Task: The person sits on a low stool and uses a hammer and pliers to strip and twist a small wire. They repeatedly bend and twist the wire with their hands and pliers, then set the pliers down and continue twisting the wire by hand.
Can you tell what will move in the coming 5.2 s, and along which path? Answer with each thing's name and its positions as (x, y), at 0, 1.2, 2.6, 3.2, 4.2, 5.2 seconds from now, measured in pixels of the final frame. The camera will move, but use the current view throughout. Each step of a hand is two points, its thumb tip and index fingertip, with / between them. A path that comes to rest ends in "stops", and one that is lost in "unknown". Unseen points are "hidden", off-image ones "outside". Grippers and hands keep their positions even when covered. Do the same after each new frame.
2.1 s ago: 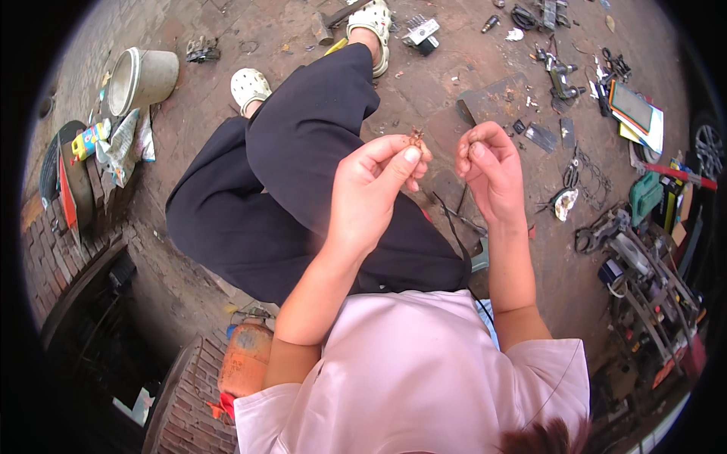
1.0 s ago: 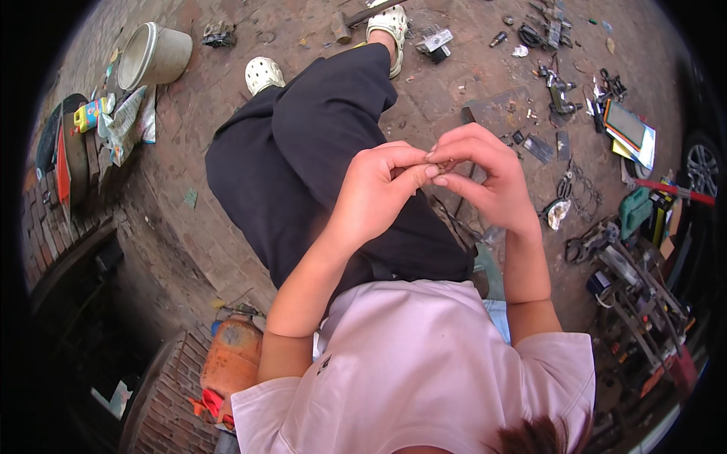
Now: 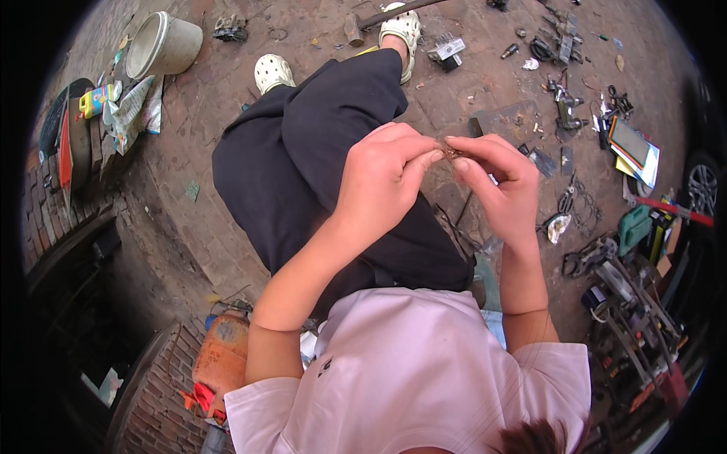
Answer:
twisted copper wire sprig: (449, 152) (457, 160) (456, 111) (479, 117) (457, 118) (440, 163)
left hand: (433, 155)/(433, 147) (436, 164)/(436, 156) (446, 105)/(441, 112) (462, 132)/(461, 126) (433, 137)/(453, 103) (422, 175)/(426, 164)
right hand: (453, 165)/(452, 141) (454, 167)/(462, 149) (462, 119)/(458, 95) (478, 122)/(488, 114) (469, 113)/(458, 120) (447, 164)/(446, 163)

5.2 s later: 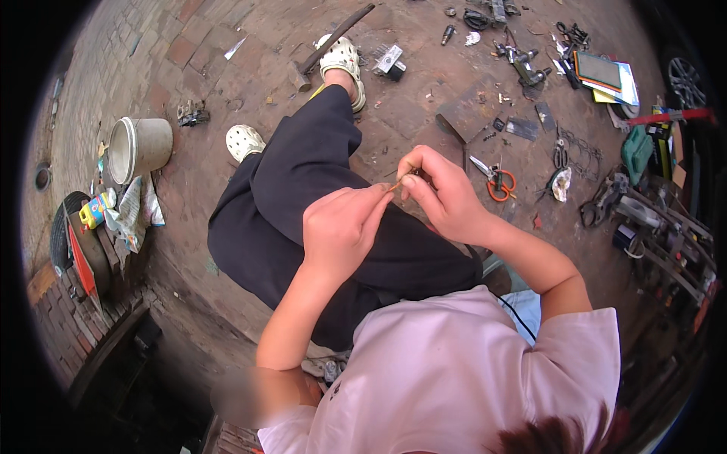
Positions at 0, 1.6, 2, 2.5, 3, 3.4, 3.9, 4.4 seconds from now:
twisted copper wire sprig: (398, 183) (392, 176) (405, 182) (393, 184) (398, 174) (366, 108) (256, 95) (240, 119)
left hand: (385, 199)/(385, 189) (387, 176)/(380, 174) (383, 196)/(387, 174) (368, 206)/(377, 185) (371, 195)/(380, 178) (354, 128)/(353, 115) (248, 118)/(258, 106) (232, 142)/(240, 128)
right hand: (404, 181)/(403, 180) (402, 170)/(394, 178) (417, 174)/(410, 174) (409, 196)/(398, 172) (416, 177)/(403, 156) (401, 105)/(389, 89) (390, 145)/(393, 139) (388, 144)/(394, 142)

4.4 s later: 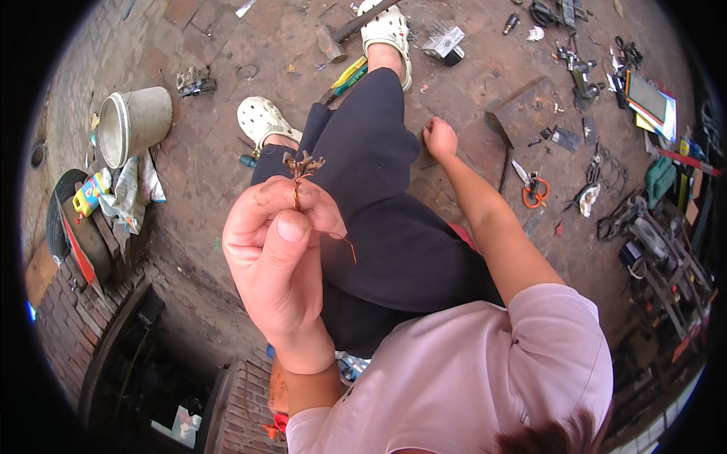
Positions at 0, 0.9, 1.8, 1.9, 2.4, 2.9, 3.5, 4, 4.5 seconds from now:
twisted copper wire sprig: (299, 176) (445, 288) (476, 287) (475, 287) (480, 277) (481, 292) (479, 288) (483, 291) (479, 265)
left hand: (293, 226)/(297, 187) (411, 312)/(440, 288) (445, 314)/(467, 296) (447, 312)/(466, 292) (455, 301)/(467, 277) (454, 314)/(469, 295) (460, 305)/(459, 292) (446, 311)/(460, 311) (455, 285)/(459, 275)
right hand: (425, 129)/(430, 127) (484, 278)/(496, 271) (490, 279)/(499, 289) (491, 282)/(498, 284) (488, 281)/(492, 264) (488, 295)/(475, 288) (490, 291)/(479, 275) (496, 284)/(479, 268) (493, 266)/(474, 240)

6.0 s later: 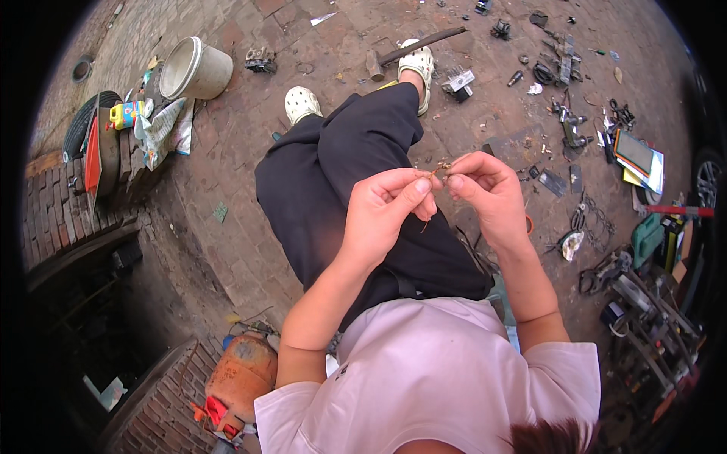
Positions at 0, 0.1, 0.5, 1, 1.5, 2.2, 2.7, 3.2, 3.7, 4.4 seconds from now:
twisted copper wire sprig: (438, 170) (439, 171) (438, 170) (439, 170) (449, 168) (441, 176) (441, 172) (453, 155) (471, 141) (481, 152)
left hand: (425, 181)/(437, 182) (427, 182)/(438, 182) (431, 185)/(437, 180) (432, 186)/(438, 184) (438, 191)/(445, 180) (430, 196)/(434, 173) (423, 182)/(428, 172) (440, 161)/(442, 155) (458, 148)/(461, 145) (469, 160)/(471, 155)
right hand: (452, 180)/(450, 172) (450, 178)/(448, 173) (444, 175)/(443, 173) (442, 175)/(440, 155) (456, 163)/(456, 153) (449, 170)/(449, 164) (442, 174)/(446, 167) (454, 161)/(461, 153) (492, 158)/(492, 159) (537, 158)/(541, 158)

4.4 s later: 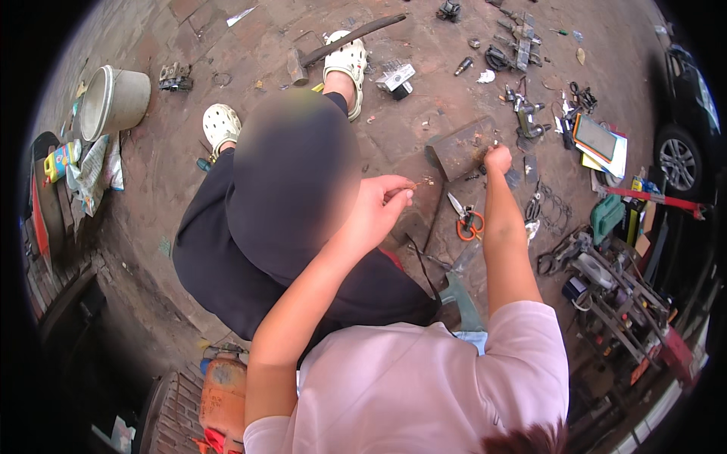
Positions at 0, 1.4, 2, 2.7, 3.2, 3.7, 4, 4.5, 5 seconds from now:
twisted copper wire sprig: (423, 182) (385, 258) (376, 274) (497, 198) (439, 241) hidden hidden hidden hidden
long thin copper wire strand: hidden (321, 169) (288, 209) (204, 311) (272, 302) (246, 330) (194, 319) (145, 251) (145, 239)
pliers with green and yellow handles: (317, 89) (317, 89) (317, 89) (317, 89) (317, 89) (317, 89) (317, 89) (306, 109) (305, 110)
left hand: (408, 194)/(410, 185) (333, 180)/(349, 168) (282, 247)/(268, 223) (188, 335)/(187, 320) (200, 263)/(194, 236) (170, 277)/(166, 253) (130, 248)/(130, 224) (100, 237)/(102, 214) (107, 226)/(109, 215)
right hand: (487, 148)/(492, 147) (389, 260)/(397, 264) (379, 279)/(385, 281) (507, 215)/(499, 196) (438, 241)/(441, 243) (440, 219)/(440, 218) (550, 106)/(533, 82) (314, 116)/(312, 97) (314, 115)/(319, 110)

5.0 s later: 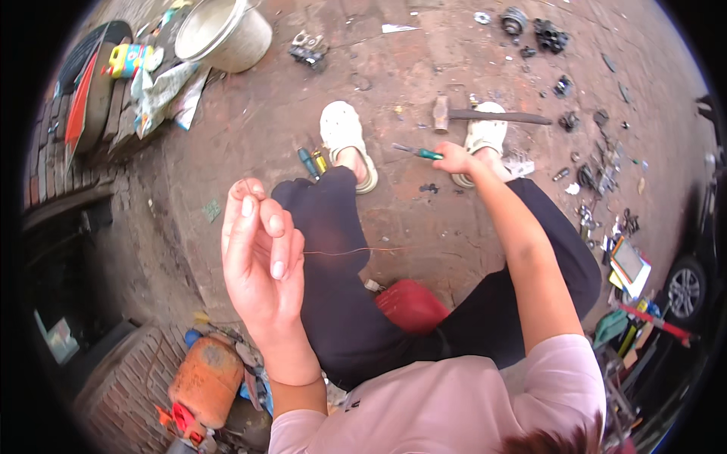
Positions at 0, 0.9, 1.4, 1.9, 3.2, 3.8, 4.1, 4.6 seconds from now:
long thin copper wire strand: (312, 253) hidden hidden (448, 305) (450, 314) (442, 346) (449, 352) (434, 336)
pliers with green and yellow handles: (420, 152) (408, 367) (383, 330) (466, 290) (446, 320) (442, 325) (458, 318) (455, 327)
left hand: (240, 201)/(251, 190) (434, 301)/(439, 305) (402, 316)/(409, 321) (443, 299)/(443, 297) (441, 324)/(436, 327) (440, 346)/(436, 342) (444, 362)/(441, 357) (427, 355)/(432, 353)
right hand: (433, 165)/(436, 160) (397, 392)/(410, 379) (453, 358)/(461, 339) (453, 331)/(451, 304) (444, 360)/(453, 337) (431, 366)/(436, 344) (448, 355)/(451, 336) (449, 377)/(444, 342)

